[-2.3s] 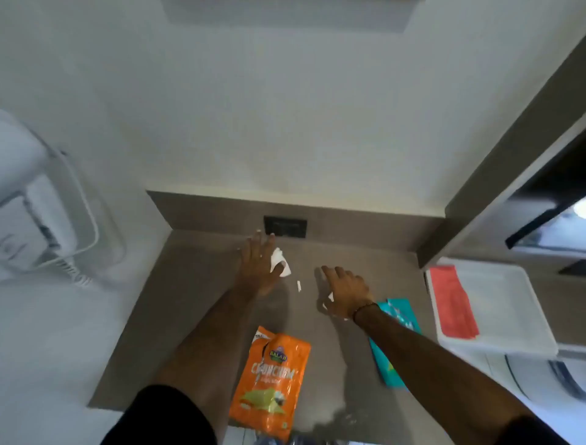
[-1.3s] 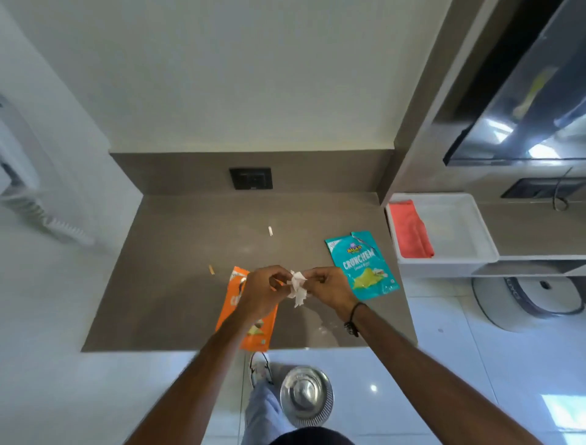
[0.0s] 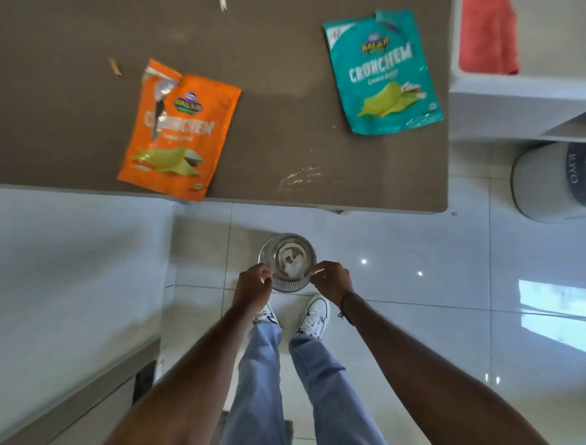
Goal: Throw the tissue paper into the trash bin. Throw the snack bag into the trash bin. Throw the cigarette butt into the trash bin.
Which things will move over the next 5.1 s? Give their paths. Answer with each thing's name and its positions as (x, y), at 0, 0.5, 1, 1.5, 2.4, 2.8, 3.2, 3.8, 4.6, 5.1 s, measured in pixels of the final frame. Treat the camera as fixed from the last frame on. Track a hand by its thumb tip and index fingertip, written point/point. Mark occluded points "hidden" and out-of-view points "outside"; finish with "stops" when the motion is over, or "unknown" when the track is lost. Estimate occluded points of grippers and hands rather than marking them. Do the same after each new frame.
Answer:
orange snack bag: (180, 131) (180, 131) (189, 127) (362, 61) (381, 159) (297, 238) (295, 263) (297, 277) stops
teal snack bag: (382, 73) (382, 73) (382, 73) (382, 73) (397, 183) (319, 258) (293, 250) (288, 263) stops
left hand: (265, 278)/(271, 273) (176, 195)/(179, 201) (167, 123)/(175, 105) (346, 37)/(347, 34) (363, 129)/(353, 145) (248, 263)/(254, 265) (267, 281)/(270, 269) (251, 301)/(254, 287) (114, 77)/(110, 81) (101, 59)/(114, 60)
right hand: (312, 279)/(308, 273) (249, 200)/(245, 214) (202, 122)/(206, 126) (408, 42)/(433, 15) (425, 138)/(421, 135) (321, 259)/(320, 255) (303, 272)/(299, 270) (296, 279)/(293, 269) (210, 37)/(205, 39) outside/(223, 4)

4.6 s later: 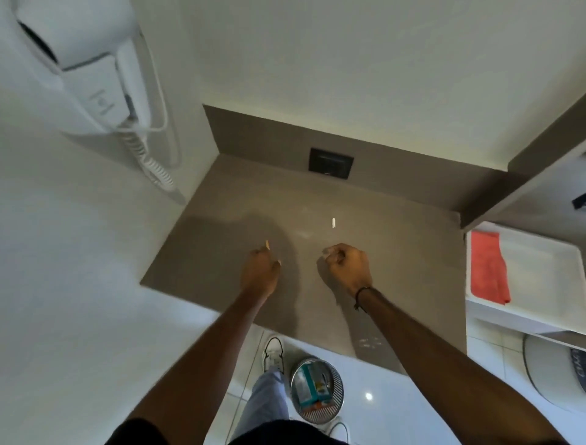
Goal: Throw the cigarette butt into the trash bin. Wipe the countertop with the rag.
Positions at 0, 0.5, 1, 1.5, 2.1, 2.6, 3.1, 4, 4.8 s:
white cigarette butt: (333, 222) (330, 220) (334, 330) hidden hidden hidden hidden hidden hidden
red rag: (488, 267) (488, 267) (488, 267) (488, 267) (488, 267) (488, 267) (483, 260) (442, 287) (440, 285)
left hand: (274, 260)/(268, 258) (263, 242)/(267, 241) (294, 328)/(303, 329) (313, 397)/(316, 391) (367, 341)/(365, 319) (484, 271)/(478, 258) (486, 261)/(486, 255) (428, 285)/(427, 269) (320, 401)/(326, 397)
right hand: (334, 256)/(328, 252) (332, 223)/(333, 223) (340, 342)/(340, 343) (360, 397)/(358, 390) (432, 362)/(442, 338) (511, 292)/(528, 280) (493, 267)/(501, 269) (468, 315)/(474, 305) (351, 412)/(359, 408)

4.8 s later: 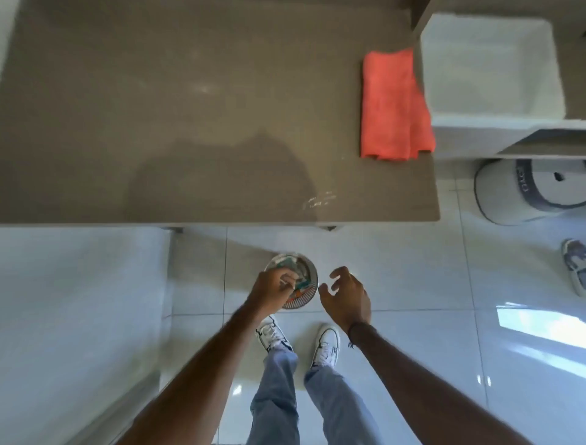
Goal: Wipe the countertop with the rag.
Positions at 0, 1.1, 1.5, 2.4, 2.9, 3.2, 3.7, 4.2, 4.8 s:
red rag: (394, 106) (394, 106) (394, 106) (377, 140) (248, 275) (312, 196) (381, 163) (383, 173) (383, 173)
round steel trash bin: (292, 280) (291, 308) (281, 286) (279, 279) (233, 293) (233, 297) (251, 297) (266, 298) (291, 274)
left hand: (286, 285)/(292, 279) (265, 313)/(264, 315) (247, 297)/(245, 297) (247, 284)/(248, 288) (211, 303)/(211, 304) (204, 309)/(200, 313) (220, 309)/(220, 312) (237, 301)/(237, 302) (271, 273)/(272, 274)
right hand: (320, 284)/(329, 277) (336, 298)/(335, 299) (357, 205)/(344, 210) (348, 146)/(349, 115) (244, 241)/(231, 247) (337, 156)/(315, 169) (340, 156)/(374, 131) (302, 286)/(307, 269) (312, 280)/(313, 276)

